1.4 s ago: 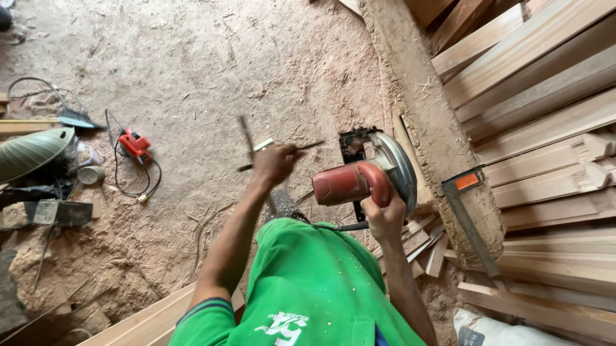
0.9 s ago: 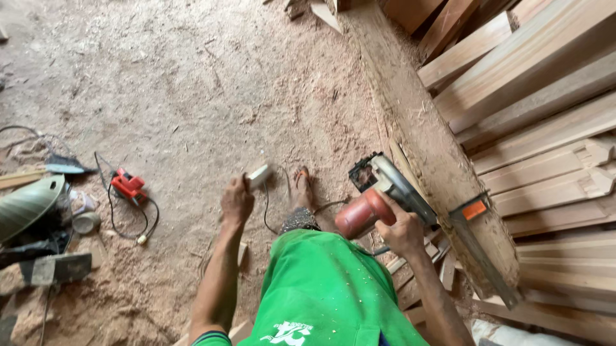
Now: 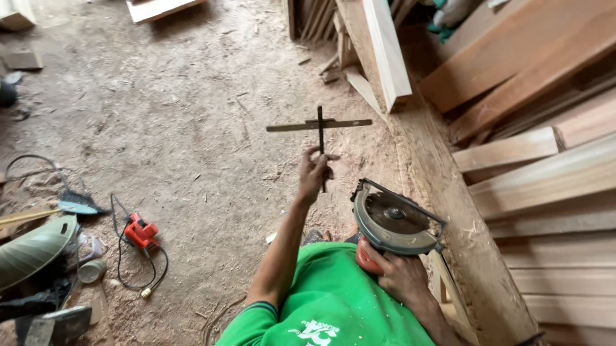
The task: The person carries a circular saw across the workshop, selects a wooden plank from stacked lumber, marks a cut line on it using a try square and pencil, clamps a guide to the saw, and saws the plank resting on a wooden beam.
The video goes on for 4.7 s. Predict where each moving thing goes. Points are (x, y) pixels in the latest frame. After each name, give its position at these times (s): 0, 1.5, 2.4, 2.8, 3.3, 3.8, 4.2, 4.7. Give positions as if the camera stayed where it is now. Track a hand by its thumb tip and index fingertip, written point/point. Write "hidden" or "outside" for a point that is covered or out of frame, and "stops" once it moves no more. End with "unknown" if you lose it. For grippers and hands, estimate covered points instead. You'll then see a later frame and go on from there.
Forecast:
red and silver circular saw: (393, 226) (397, 228) (406, 234) (398, 228) (394, 223) (393, 222) (395, 225) (395, 231)
T-shaped saw guide with wooden fence: (320, 125) (382, 119) (400, 161) (385, 156) (385, 158) (384, 156) (390, 158) (384, 160)
left hand: (323, 152)/(325, 148) (377, 143)/(389, 142) (399, 173)/(395, 175) (388, 167)/(383, 168) (360, 218)/(354, 210) (363, 212)/(354, 211) (364, 208)/(358, 215) (384, 171)/(385, 171)
right hand: (386, 274)/(365, 242) (388, 274)/(369, 242) (390, 271)/(384, 240) (391, 267)/(375, 237) (383, 258)/(370, 229) (381, 260)/(367, 229) (383, 264)/(370, 233) (387, 274)/(369, 244)

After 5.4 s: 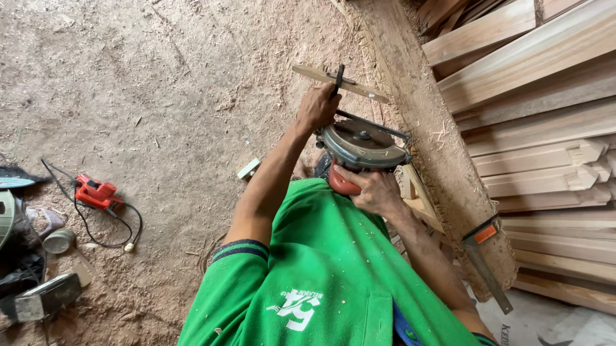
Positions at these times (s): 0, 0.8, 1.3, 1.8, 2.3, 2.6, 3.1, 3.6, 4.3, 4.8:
red and silver circular saw: (360, 151) (358, 139) (384, 119) (406, 33) outside outside outside outside outside outside
T-shaped saw guide with wooden fence: (339, 83) (337, 82) (390, 49) outside outside outside outside outside outside outside
left hand: (342, 91)/(336, 96) (324, 97)/(318, 103) (336, 101)/(348, 94) (351, 19)/(353, 22) outside outside outside outside outside outside
right hand: (359, 195)/(337, 166) (353, 183)/(335, 155) (365, 164)/(364, 132) (400, 47)/(410, 10) outside outside outside outside outside outside

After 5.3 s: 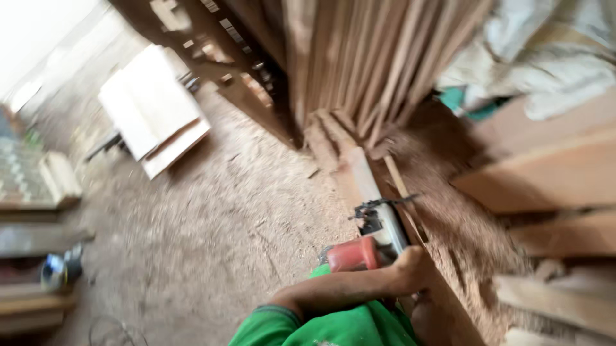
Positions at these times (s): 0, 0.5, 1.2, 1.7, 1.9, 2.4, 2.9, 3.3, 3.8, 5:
red and silver circular saw: (375, 238) (380, 245) (377, 262) (381, 266) (381, 268) (370, 268) (378, 268) (376, 270) (379, 269) (381, 266)
T-shaped saw guide with wooden fence: (404, 198) (410, 202) (403, 214) (403, 216) (400, 215) (384, 212) (389, 214) (383, 215) stops
left hand: (424, 283)/(423, 277) (426, 297)/(431, 287) (394, 300)/(399, 296) (377, 306)/(395, 292) (378, 315)/(395, 293) (380, 313)/(390, 292) (375, 307)/(391, 294) (366, 301)/(390, 298) (372, 301)/(396, 297) (391, 317)/(393, 310)
right hand: (411, 283)/(403, 281) (423, 306)/(419, 298) (407, 316)/(397, 322) (391, 323)/(411, 310) (385, 315)/(413, 294) (375, 327)/(393, 295) (386, 309)/(403, 294) (386, 325)/(401, 312) (391, 316)/(401, 311) (395, 316)/(401, 320)

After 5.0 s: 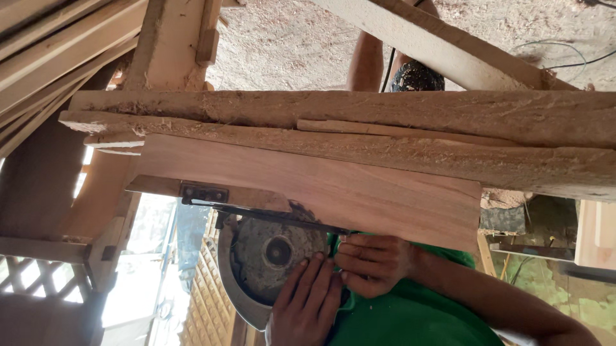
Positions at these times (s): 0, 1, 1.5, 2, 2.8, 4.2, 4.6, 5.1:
left hand: (334, 292)/(335, 272) (329, 291)/(331, 270) (326, 289)/(330, 269) (327, 290)/(329, 270) (328, 292)/(328, 275) (328, 296)/(332, 273) (328, 300)/(333, 277) (330, 308)/(334, 277)
right hand: (344, 267)/(351, 270) (340, 266)/(345, 268) (339, 268)/(342, 269) (341, 273)/(346, 271) (340, 271)/(344, 271) (340, 273)/(343, 268) (342, 279)/(342, 271) (335, 297)/(351, 285)

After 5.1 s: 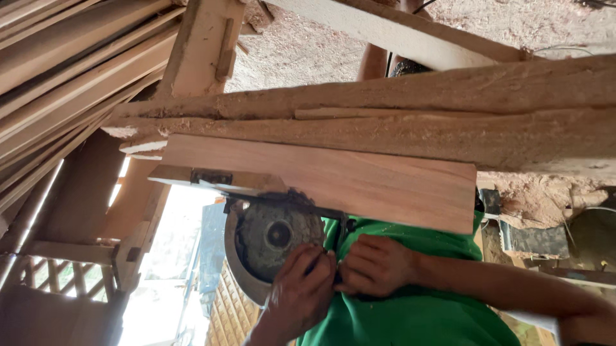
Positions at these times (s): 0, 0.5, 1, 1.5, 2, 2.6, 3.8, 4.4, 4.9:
red and silver circular saw: (277, 242) (278, 245) (279, 239) (275, 238) (276, 234) (280, 236) (271, 282) (317, 238) outside
T-shaped saw guide with wooden fence: (214, 178) (208, 187) (206, 192) (200, 200) (198, 200) (190, 196) (177, 257) (216, 214) outside
short pale wooden plank: (320, 178) (320, 178) (320, 178) (320, 178) (320, 178) (320, 178) (320, 178) (320, 178) (273, 175)
left hand: (331, 291)/(334, 258) (333, 277)/(333, 271) (338, 262)/(333, 257) (343, 251)/(336, 240) (337, 246)/(335, 237) (317, 280)/(284, 256) (223, 278)/(236, 239) (271, 188)/(258, 173) (414, 180)/(438, 173)
right hand: (337, 283)/(352, 270) (344, 272)/(352, 252) (357, 240)/(363, 226) (353, 255)/(361, 242) (352, 243)/(357, 228) (355, 223)/(360, 212) (312, 305)/(298, 303) (316, 304)/(282, 309) outside

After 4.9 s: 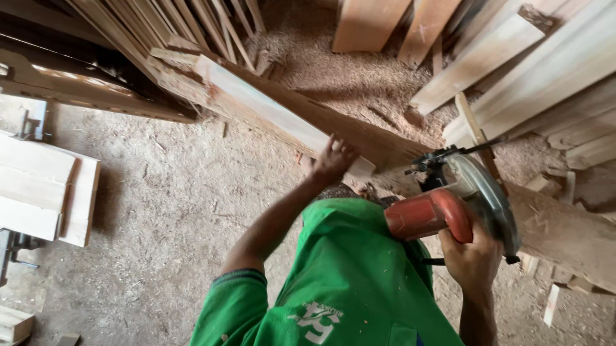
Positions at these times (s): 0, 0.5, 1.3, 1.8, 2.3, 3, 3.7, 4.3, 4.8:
red and silver circular saw: (460, 202) (492, 227) (435, 203) (431, 197) (416, 190) (403, 193) (399, 192) stops
T-shaped saw guide with wooden fence: (479, 144) (523, 168) (425, 134) (411, 145) (389, 141) (380, 144) stops
short pale wooden plank: (281, 115) (292, 110) (295, 114) stops
left hand: (344, 165)/(364, 144) (364, 156)/(376, 127) (377, 188)/(376, 185) (369, 201)/(371, 184) (370, 185)/(353, 161) (360, 190)/(354, 168) (353, 190)/(345, 169) (359, 193)/(349, 169) (352, 192)/(346, 173)
right hand: (444, 226)/(458, 200) (474, 246)/(487, 219) (435, 233)/(435, 205) (430, 236)/(431, 206) (413, 228)/(409, 195) (402, 236)/(395, 201) (399, 234)/(391, 200) (398, 233)/(395, 195) (394, 236)/(392, 197)

